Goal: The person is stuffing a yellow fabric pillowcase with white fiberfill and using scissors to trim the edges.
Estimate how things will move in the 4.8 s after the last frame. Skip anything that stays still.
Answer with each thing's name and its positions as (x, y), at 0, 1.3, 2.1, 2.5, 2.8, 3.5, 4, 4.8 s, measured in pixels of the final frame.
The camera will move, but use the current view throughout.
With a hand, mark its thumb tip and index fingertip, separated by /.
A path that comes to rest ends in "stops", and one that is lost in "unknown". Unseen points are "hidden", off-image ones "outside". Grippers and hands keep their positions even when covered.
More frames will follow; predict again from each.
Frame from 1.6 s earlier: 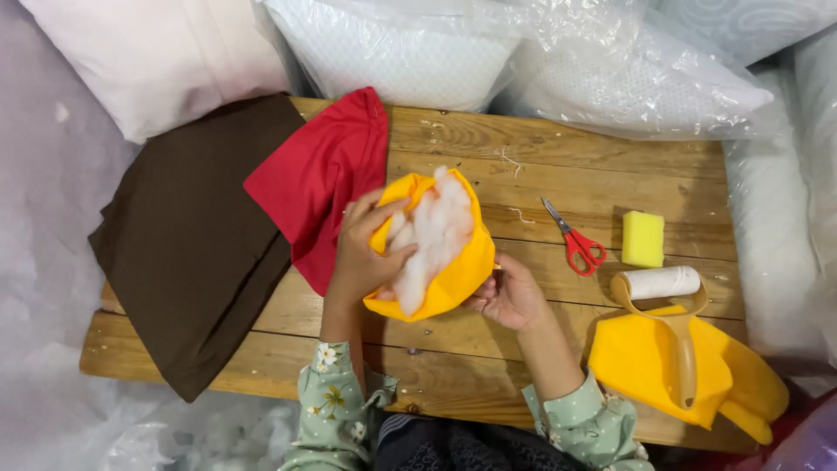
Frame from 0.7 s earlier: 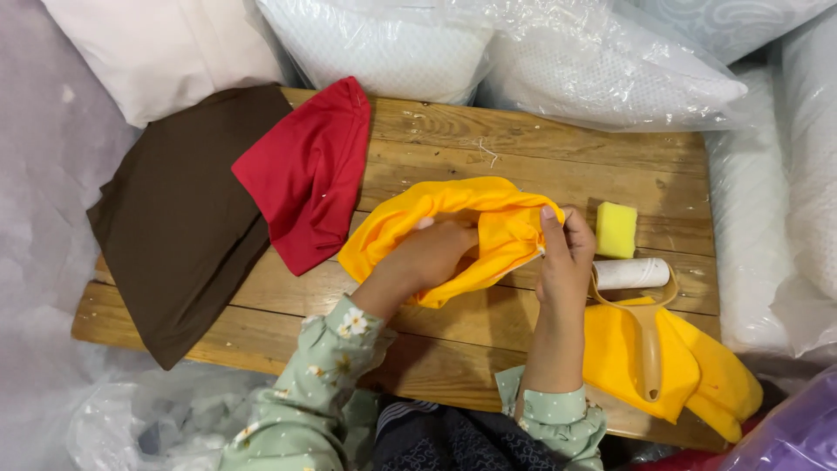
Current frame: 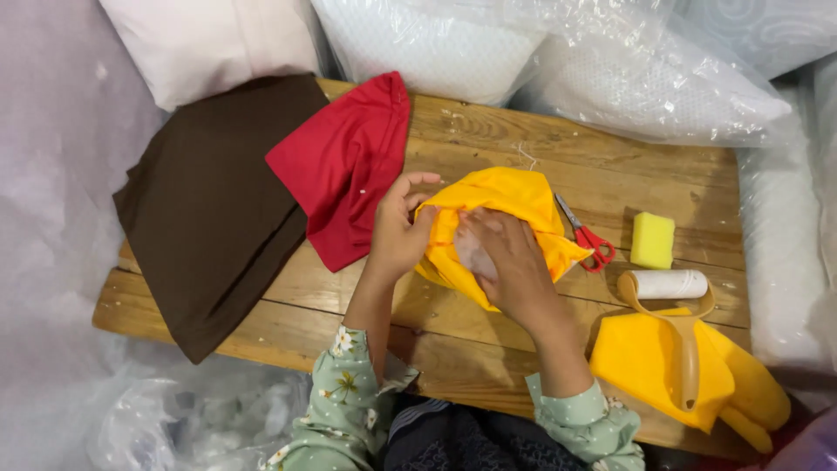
yellow fabric pillowcase: (497, 233) (455, 211) (451, 203) (438, 210) (447, 208) (455, 198) (447, 197) (448, 195)
red-handled scissors: (583, 235) (583, 235) (583, 235) (583, 235) (583, 235) (580, 227) (568, 252) (532, 244)
clump of white fiberfill: (475, 251) (462, 223) (451, 205) (435, 205) (423, 205) stops
left hand: (434, 202)/(438, 177) (389, 185)/(395, 168) (363, 171)/(356, 156) (474, 210)/(466, 166) (521, 207)/(521, 182) (508, 210)/(507, 188) (494, 192)/(489, 184) (497, 190)/(487, 187)
right hand: (470, 266)/(465, 224) (522, 204)/(520, 161) (564, 228)/(558, 145) (517, 224)/(514, 168) (599, 211)/(601, 185) (592, 251)/(589, 229) (555, 288)/(552, 248) (525, 275)/(531, 247)

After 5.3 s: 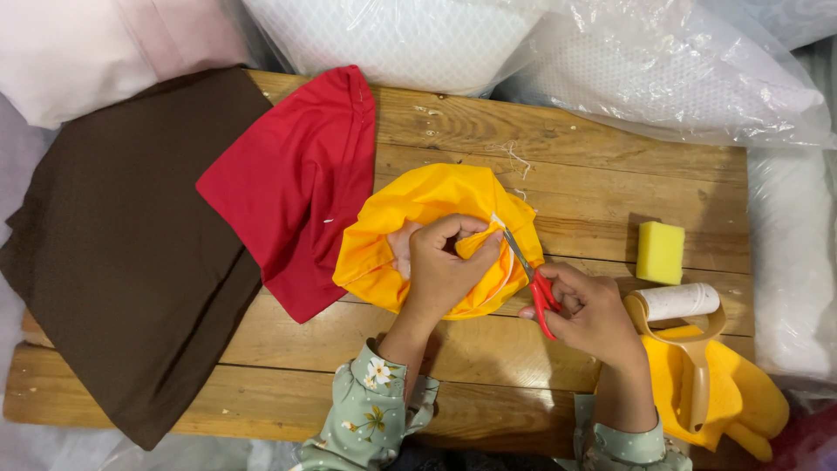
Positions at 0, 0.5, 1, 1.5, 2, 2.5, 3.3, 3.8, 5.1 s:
red-handled scissors: (535, 283) (537, 302) (537, 284) (537, 281) (544, 283) (540, 276) (536, 277) (536, 278) (630, 252)
left hand: (499, 235)/(489, 230) (495, 233)/(485, 228) (496, 235)/(486, 230) (500, 237)/(494, 233) (500, 237)/(494, 233) (504, 239)/(496, 233) (513, 252)/(504, 242) (517, 258)/(509, 249) (513, 247)/(512, 229)
right hand: (530, 314)/(536, 282) (530, 335)/(532, 297) (532, 318)/(534, 285) (529, 312)/(535, 281) (532, 312)/(536, 277) (546, 303)/(540, 267) (535, 304)/(534, 270) (545, 305)/(537, 275) (580, 252)/(606, 239)

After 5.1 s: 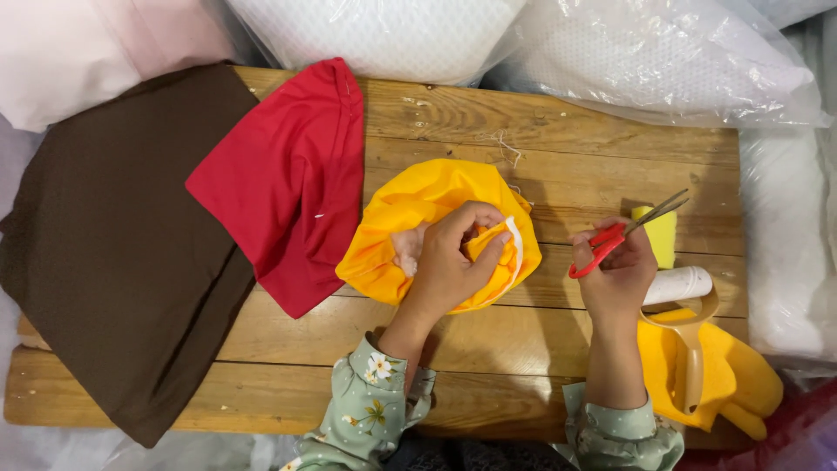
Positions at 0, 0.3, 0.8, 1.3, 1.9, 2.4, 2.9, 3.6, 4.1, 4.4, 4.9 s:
red-handled scissors: (621, 235) (598, 260) (602, 266) (687, 245) (578, 268) (614, 262) (674, 277) (545, 262) (557, 250) (590, 229) (559, 242)
left hand: (505, 235)/(503, 217) (508, 241)/(513, 233) (504, 242)/(510, 235) (502, 241)/(505, 234) (506, 241)/(510, 234) (501, 235)/(502, 227) (478, 218)/(478, 213) (482, 218)/(487, 213) (471, 209)/(485, 211) (461, 212)/(482, 213) (490, 227)/(484, 215)
right hand: (574, 239)/(599, 225) (539, 257)/(565, 234) (546, 256)/(574, 242) (627, 234)/(653, 228) (525, 268)/(547, 242) (556, 263)/(576, 242) (589, 292)/(612, 262) (528, 293)/(541, 263) (551, 276)/(558, 249) (566, 247)/(593, 228) (559, 270)/(586, 240)

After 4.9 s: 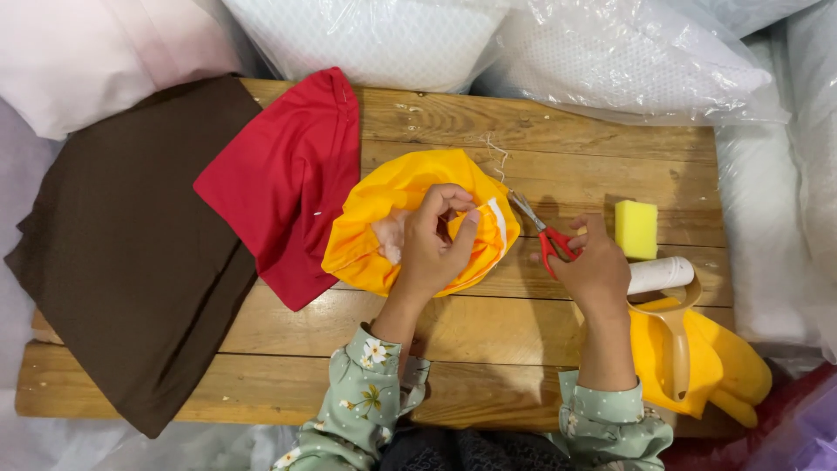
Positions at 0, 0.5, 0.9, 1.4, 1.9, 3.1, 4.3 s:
yellow fabric pillowcase: (420, 222) (422, 222) (427, 220) (425, 221) (417, 222) (423, 287) (421, 308)
clump of white fiberfill: (390, 235) (390, 235) (390, 235) (390, 235) (390, 235) (437, 327) (438, 309)
left hand: (473, 213)/(468, 201) (484, 215)/(482, 208) (485, 217)/(485, 212) (482, 211)/(487, 209) (511, 261)/(523, 255) (431, 349)/(415, 295) (437, 335)/(436, 279)
right hand: (545, 261)/(570, 232) (525, 249)/(534, 241) (549, 238)/(539, 247) (543, 227)/(544, 224) (574, 222)/(563, 214) (456, 298)/(449, 290) (517, 242)/(528, 222)

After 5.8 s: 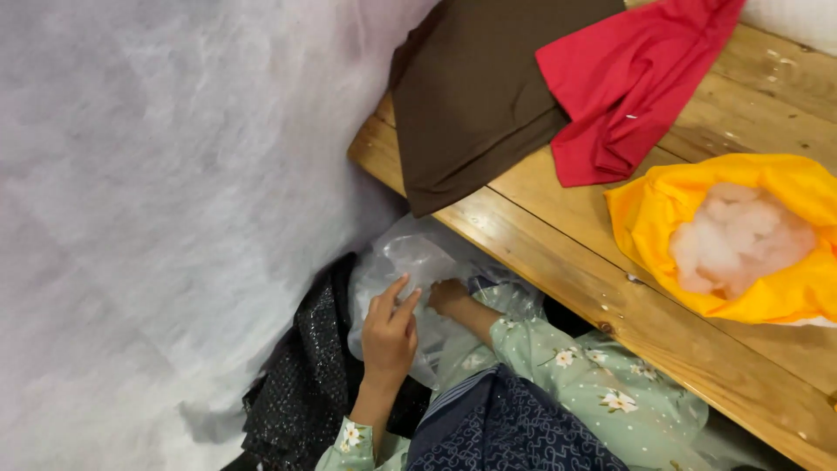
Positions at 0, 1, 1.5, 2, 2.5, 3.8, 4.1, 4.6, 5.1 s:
yellow fabric pillowcase: (732, 238) (732, 238) (746, 225) (732, 234) (739, 229) (791, 245) (795, 229) (751, 254) (804, 243)
handful of white fiberfill: hidden (757, 229) outside (767, 232) (762, 243) (791, 256) (810, 229) (757, 253) (808, 242)
left hand: (403, 305)/(420, 290) (674, 294)/(692, 265) (804, 278)/outside (720, 221)/(726, 219) (724, 270)/(775, 221) (802, 232)/(816, 192) (794, 210)/(826, 181) (743, 257)/(783, 224) (756, 234)/(831, 193)
right hand: (429, 302)/(432, 293) (727, 241)/(741, 222) (824, 248)/outside (809, 242)/(811, 232) (787, 235)/(769, 215) (775, 277)/(793, 245) (825, 237)/(819, 230) (757, 284)/(749, 257) (804, 284)/outside

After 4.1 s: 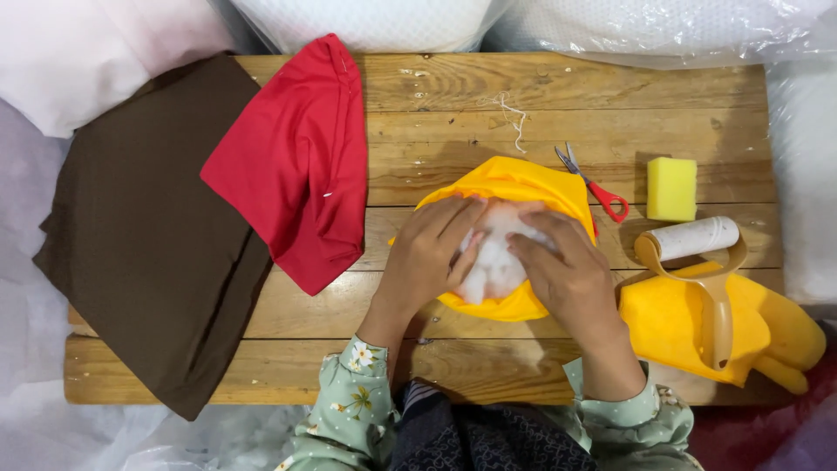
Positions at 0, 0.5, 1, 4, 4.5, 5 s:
yellow fabric pillowcase: (501, 238) (498, 253) (514, 245) (526, 275) stops
handful of white fiberfill: (498, 254) (494, 263) (507, 259) (525, 265) stops
left hand: (481, 240)/(486, 204) (485, 278)/(494, 234) (469, 274)/(492, 218) unknown
right hand: (516, 247)/(510, 242) (515, 280)/(498, 256) (535, 275)/(548, 220) (418, 386)/(418, 374) (346, 438)/(351, 427) (242, 385)/(244, 386)

